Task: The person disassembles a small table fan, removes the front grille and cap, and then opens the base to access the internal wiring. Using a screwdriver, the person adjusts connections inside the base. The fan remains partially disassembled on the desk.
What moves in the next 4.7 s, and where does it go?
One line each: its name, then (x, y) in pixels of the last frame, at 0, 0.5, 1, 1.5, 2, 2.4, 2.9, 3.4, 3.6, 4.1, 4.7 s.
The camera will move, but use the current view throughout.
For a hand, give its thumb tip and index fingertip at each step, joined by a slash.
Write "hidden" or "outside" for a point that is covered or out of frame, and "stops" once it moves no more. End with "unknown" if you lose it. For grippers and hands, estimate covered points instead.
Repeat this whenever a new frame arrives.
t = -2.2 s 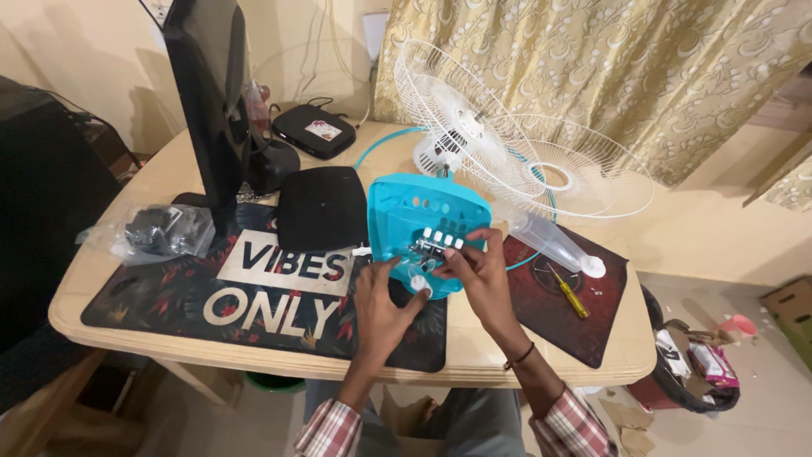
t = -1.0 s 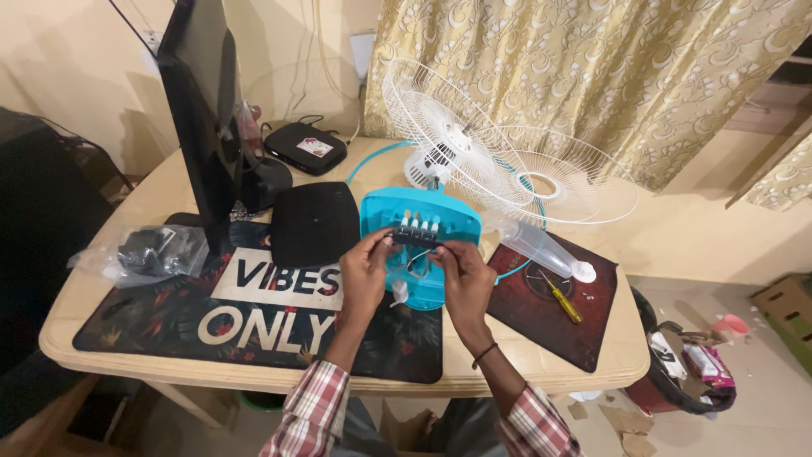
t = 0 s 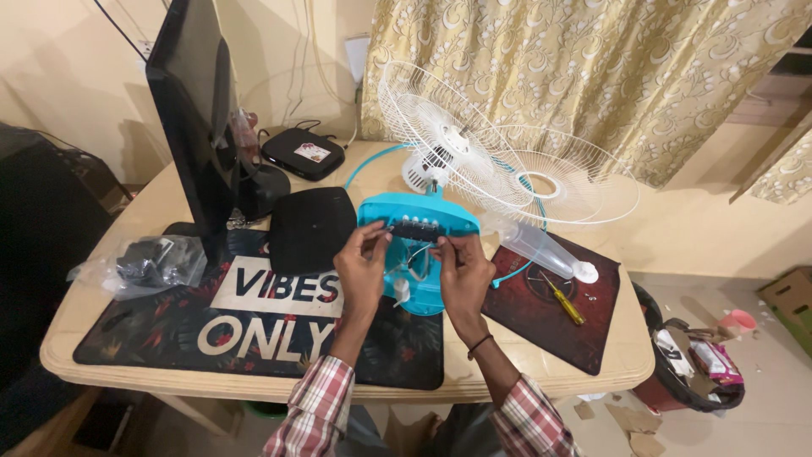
table fan with turquoise base: (417, 236) (417, 236) (417, 236) (417, 236) (417, 236) (418, 239) (433, 233) (447, 229) (449, 230) (448, 234) (445, 236)
black push-button switch block: (416, 231) (418, 228) (418, 227) (420, 226) (422, 225) (419, 228) (437, 220) (452, 210) (455, 210) (455, 212) (453, 217)
left hand: (389, 236)/(384, 223) (388, 232)/(386, 222) (389, 229)/(387, 222) (389, 228)/(387, 220) (391, 233)/(383, 220) (404, 238)/(372, 195) (424, 222)/(413, 203) (439, 215)/(426, 194) (440, 215)/(427, 197) (445, 218)/(432, 201) (442, 220)/(431, 204)
right hand: (443, 240)/(446, 243) (443, 237)/(446, 240) (446, 242)/(451, 230) (447, 238)/(449, 228) (449, 236)/(452, 223) (447, 237)/(448, 225) (465, 229)/(464, 220) (481, 218)/(478, 210) (482, 224)/(483, 207) (565, 297)/(561, 290) (589, 299)/(590, 291)

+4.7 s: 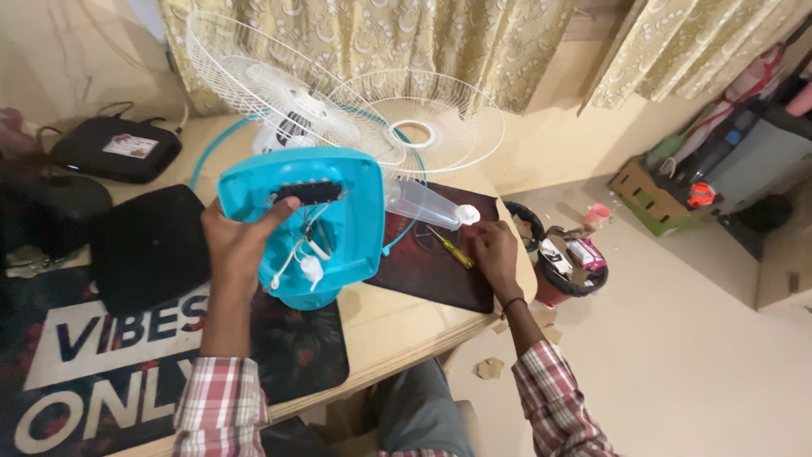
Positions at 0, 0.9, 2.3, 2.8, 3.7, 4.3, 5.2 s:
table fan with turquoise base: (308, 216) (299, 202) (309, 207) (314, 194) (315, 197) (318, 197) (325, 199)
black push-button switch block: (308, 193) (297, 174) (308, 181) (316, 163) (315, 166) (319, 168) (325, 170)
small metal screw: hidden hidden (357, 183) (361, 162) (354, 164) (356, 165) hidden
left hand: (295, 200)/(278, 184) (285, 182)/(265, 165) (295, 190)/(272, 171) (301, 170)/(277, 151) (301, 175)/(277, 160) (304, 176)/(281, 158) (312, 178)/(289, 164)
right hand: (476, 234)/(475, 226) (465, 228)/(469, 216) (362, 191)/(386, 175) (365, 166)/(390, 150) (357, 169)/(372, 155) (358, 171)/(364, 159) (359, 169)/(367, 165)

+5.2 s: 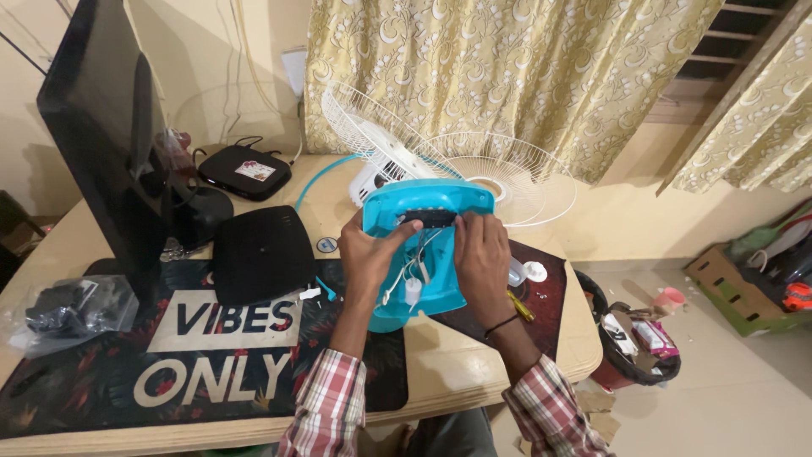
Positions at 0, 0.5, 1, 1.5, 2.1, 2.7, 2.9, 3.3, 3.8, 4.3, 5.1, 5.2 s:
right hand: (457, 222)/(465, 220) (454, 221)/(464, 228) (449, 222)/(468, 236) (460, 232)/(463, 229) (457, 225)/(465, 236) (458, 228)/(466, 235) (462, 228)/(469, 231) (464, 234)/(467, 224) (473, 243)/(467, 224) (461, 226)/(469, 226) (466, 236)/(466, 223) (468, 236)/(468, 224)

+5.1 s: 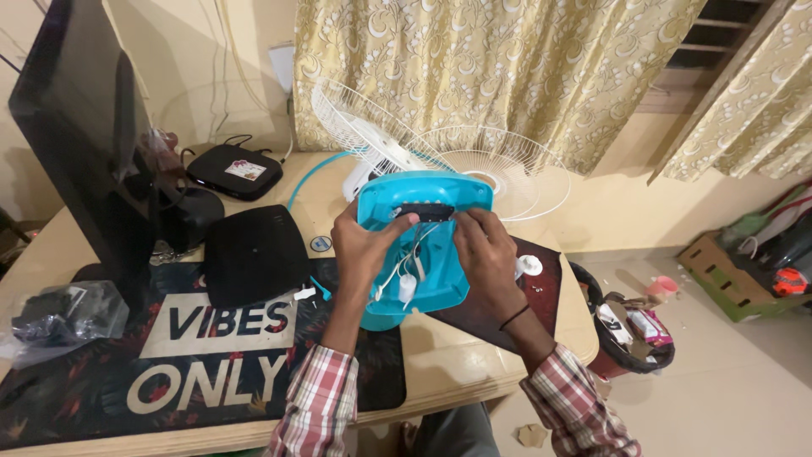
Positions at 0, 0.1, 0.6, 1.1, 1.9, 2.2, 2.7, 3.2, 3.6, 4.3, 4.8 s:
right hand: (457, 226)/(457, 213) (459, 226)/(458, 214) (465, 217)/(468, 208) (459, 216)/(464, 209) (459, 217)/(465, 210) (461, 218)/(464, 210) (460, 214)/(465, 209) (457, 208)/(470, 223) (451, 209)/(469, 211) (462, 216)/(463, 207) (458, 209)/(467, 221)

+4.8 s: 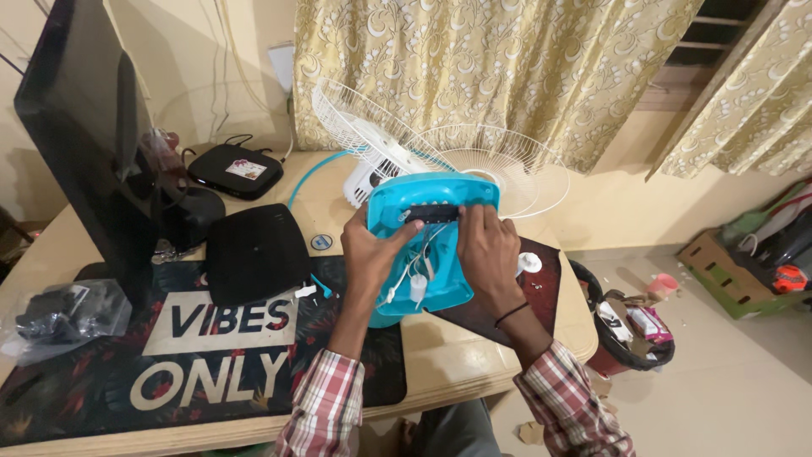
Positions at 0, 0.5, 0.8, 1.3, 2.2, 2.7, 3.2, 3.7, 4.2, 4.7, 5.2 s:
table fan with turquoise base: (430, 237) (430, 236) (432, 233) (439, 228) (436, 226) (438, 231) (417, 232) stops
black push-button switch block: (433, 213) (433, 212) (436, 208) (444, 199) (440, 199) (440, 204) (421, 205) (419, 207) (425, 211) (424, 204) (422, 204)
yellow-handled screwdriver: hidden hidden hidden hidden hidden hidden (517, 298) (512, 289) (547, 264) (499, 243) (491, 241)
small metal screw: hidden hidden hidden (477, 200) hidden hidden (454, 206) (450, 208) (458, 215) (458, 204) (456, 203)
left hand: (420, 223)/(398, 201) (419, 222)/(399, 200) (419, 218)/(401, 196) (424, 206)/(406, 189) (422, 208)/(405, 191) (423, 210)/(404, 197) (403, 213)/(386, 198) (401, 217)/(382, 195) (415, 217)/(392, 195) (410, 209)/(390, 192) (410, 207)/(389, 192)
right hand: (461, 210)/(470, 222) (460, 211)/(470, 223) (464, 212)/(471, 217) (475, 206)/(484, 200) (469, 201)/(475, 212) (466, 202)/(477, 215) (531, 285)/(536, 285) (520, 302)/(524, 294) (559, 287)/(558, 269) (508, 263)/(514, 242) (501, 258)/(504, 238)

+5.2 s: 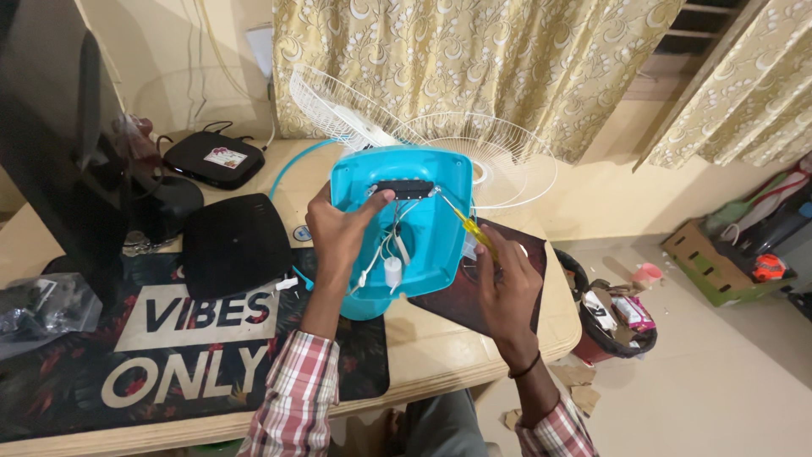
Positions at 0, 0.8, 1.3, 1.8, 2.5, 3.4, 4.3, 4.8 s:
table fan with turquoise base: (401, 218) (410, 222) (411, 223) stops
black push-button switch block: (403, 189) (413, 191) (414, 195) (415, 193) (415, 195) (416, 199) stops
small metal screw: (438, 189) (445, 190) (446, 193) (446, 191) (447, 193) (448, 197) stops
left hand: (390, 193)/(370, 178) (402, 198)/(377, 183) (401, 200)/(379, 185) (404, 198)/(380, 184) (405, 201)/(381, 186) stops
right hand: (483, 244)/(486, 224) (480, 231)/(486, 226) (488, 228)/(497, 219) (483, 229)/(490, 230) (475, 239)/(485, 229) (479, 244)/(488, 233) (484, 243)/(492, 230) (489, 230)/(490, 239)

